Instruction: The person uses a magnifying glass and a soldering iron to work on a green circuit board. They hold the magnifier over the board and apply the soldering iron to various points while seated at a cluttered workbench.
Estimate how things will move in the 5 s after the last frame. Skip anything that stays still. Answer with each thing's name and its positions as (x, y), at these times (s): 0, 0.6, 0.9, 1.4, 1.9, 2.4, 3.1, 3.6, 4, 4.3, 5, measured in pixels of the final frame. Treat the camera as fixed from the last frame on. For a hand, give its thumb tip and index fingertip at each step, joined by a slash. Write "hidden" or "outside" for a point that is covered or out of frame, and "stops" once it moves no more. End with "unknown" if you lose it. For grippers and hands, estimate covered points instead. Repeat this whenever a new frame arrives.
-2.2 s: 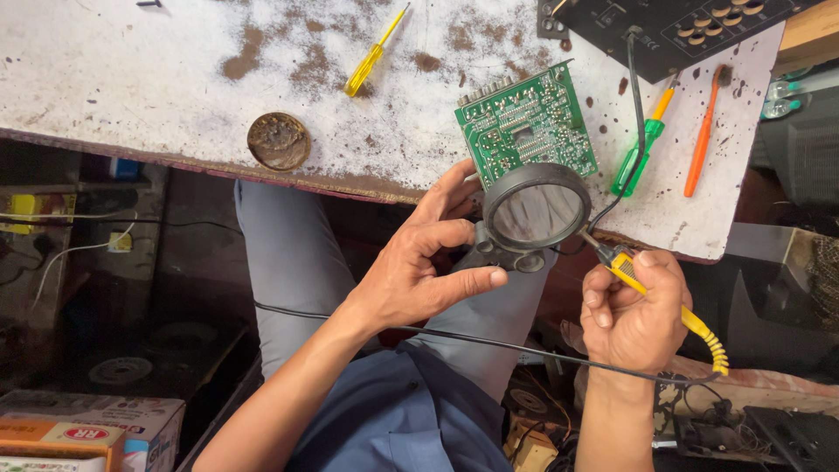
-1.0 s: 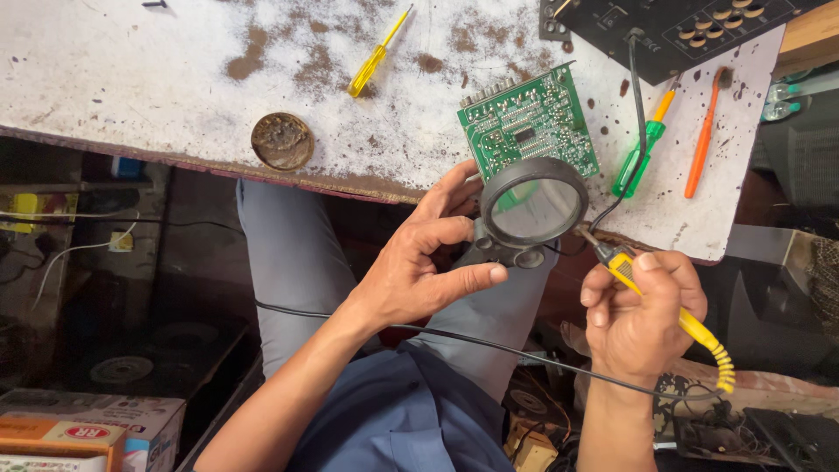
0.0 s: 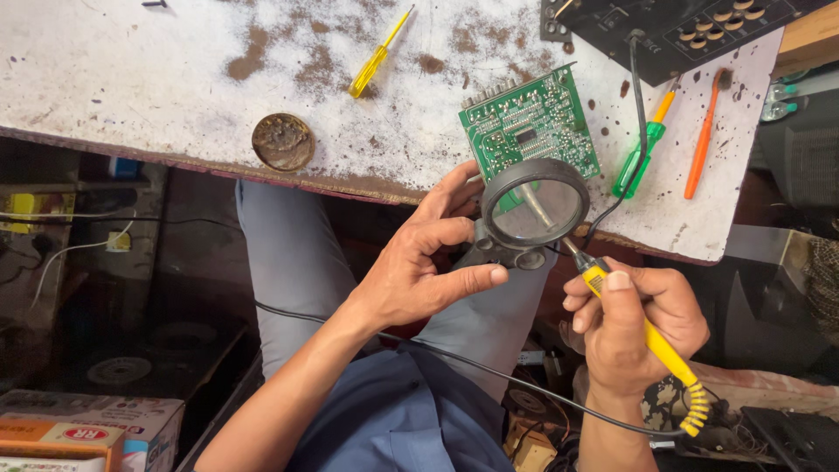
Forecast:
yellow soldering iron: (616, 300) (617, 300) (616, 300) (620, 300) (610, 296) (608, 300) (603, 298) (618, 301) (606, 299) (603, 297) (645, 270)
right hand: (621, 273)/(616, 276) (623, 274)/(615, 276) (622, 275)/(615, 277) (626, 273)/(619, 278) (614, 270)/(610, 273) (615, 275)/(609, 273) (610, 271)/(602, 271) (626, 275)/(619, 270) (615, 274)/(607, 276) (611, 272)/(605, 272) (652, 247)/(641, 256)

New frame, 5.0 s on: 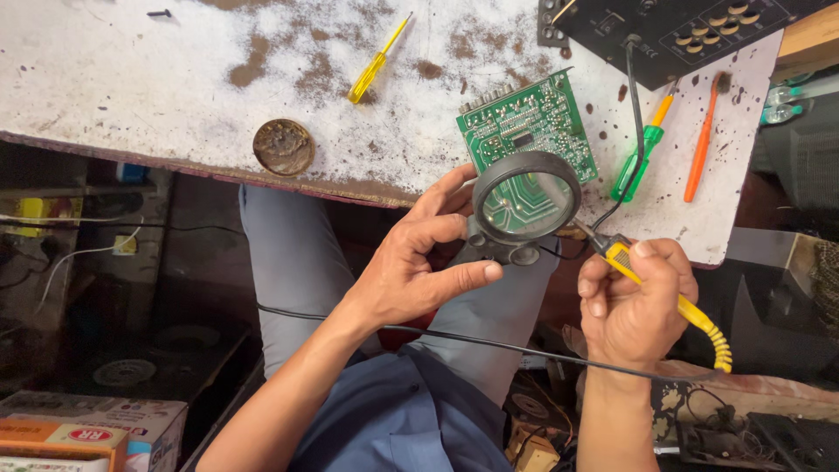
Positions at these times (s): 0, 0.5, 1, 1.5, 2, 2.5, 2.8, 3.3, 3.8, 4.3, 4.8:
yellow soldering iron: (640, 271) (655, 246) (689, 225) (689, 145) (678, 137) (677, 134) (676, 133) (677, 133) (675, 131) (676, 125) (680, 123)
left hand: (494, 280)/(476, 255) (491, 279)/(472, 257) (484, 273)/(481, 246) (483, 278)/(459, 260) stops
right hand: (647, 248)/(636, 257) (674, 228)/(659, 235) (694, 199)/(682, 205) (685, 120)/(679, 137) (673, 110)/(663, 118) (673, 107)/(661, 121) (672, 108)/(660, 122) (676, 106)/(665, 128) (673, 106)/(664, 128) (674, 100)/(661, 116) (681, 97)/(666, 119)

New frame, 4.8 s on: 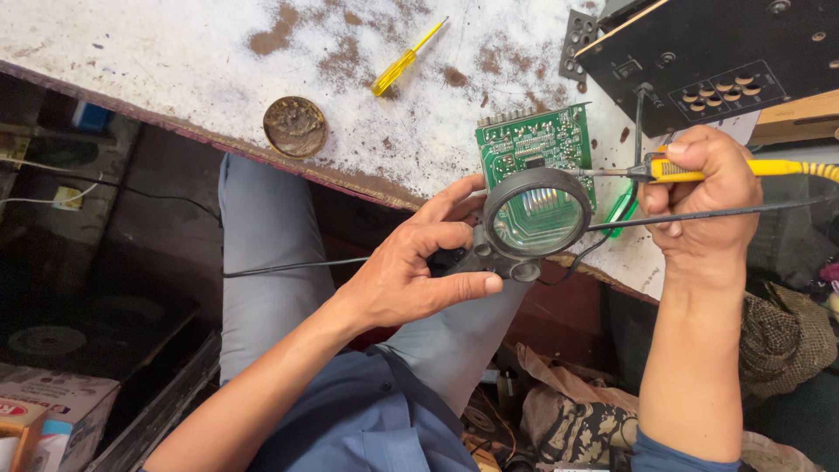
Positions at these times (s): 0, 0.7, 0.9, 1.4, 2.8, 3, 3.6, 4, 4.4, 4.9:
yellow soldering iron: (690, 169) (685, 169) (686, 170) (690, 238) (643, 293) (642, 293) (646, 293) (637, 297) (627, 304) (618, 305)
right hand: (694, 146)/(677, 163) (689, 145)/(676, 156) (689, 146)/(675, 162) (697, 212)/(682, 230) (637, 265)/(635, 267) (634, 267)/(632, 267) (644, 271)/(644, 268) (645, 273)/(629, 277) (633, 275)/(621, 281) (624, 277)/(615, 282)

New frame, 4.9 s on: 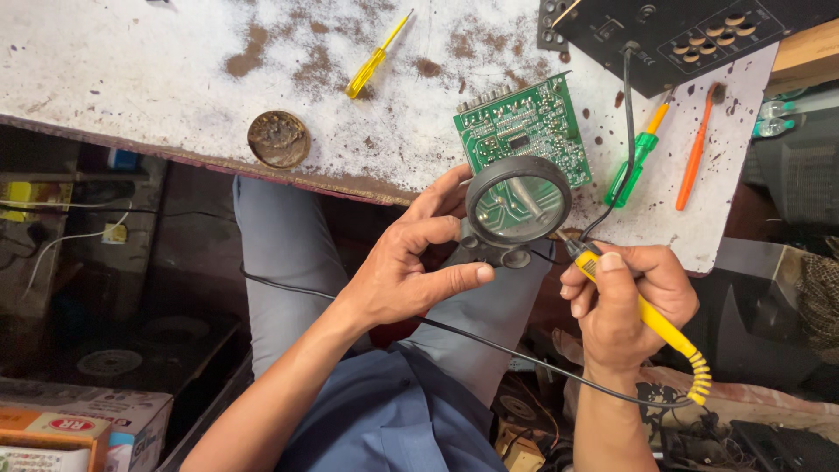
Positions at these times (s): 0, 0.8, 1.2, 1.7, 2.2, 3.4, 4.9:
yellow soldering iron: (611, 282) (611, 282) (610, 282) (621, 290) (602, 289) (589, 295) (590, 298)
right hand: (613, 252)/(606, 257) (614, 252)/(607, 258) (611, 251)/(605, 255) (623, 259)/(619, 258) (604, 260)/(598, 259) (592, 265)/(590, 260) (594, 271)/(593, 269)

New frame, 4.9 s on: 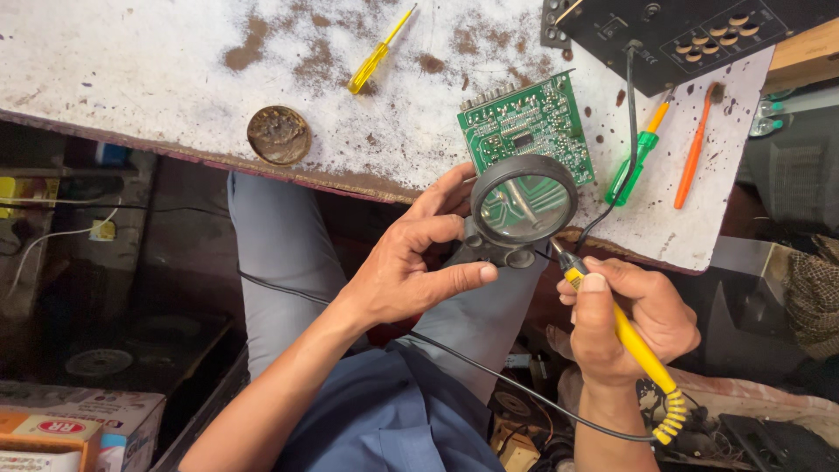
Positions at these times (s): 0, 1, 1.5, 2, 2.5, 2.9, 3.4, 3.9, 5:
yellow soldering iron: (594, 298) (614, 286) (605, 290) (570, 312) (574, 309) (586, 308) (590, 303) (596, 307) (585, 311)
left hand: (487, 280)/(461, 261) (488, 279)/(462, 261) (488, 281)/(459, 262) (488, 282)/(462, 261) (487, 282)/(462, 261) (489, 285)/(470, 262) (488, 287)/(479, 261) (488, 287)/(477, 259) (488, 286)/(486, 254)
right hand: (598, 271)/(598, 269) (618, 260)/(611, 265) (611, 264)/(607, 266) (557, 281)/(567, 274) (563, 287)/(575, 275) (581, 288)/(585, 277) (585, 284)/(586, 277) (593, 285)/(594, 276) (580, 285)/(583, 275)

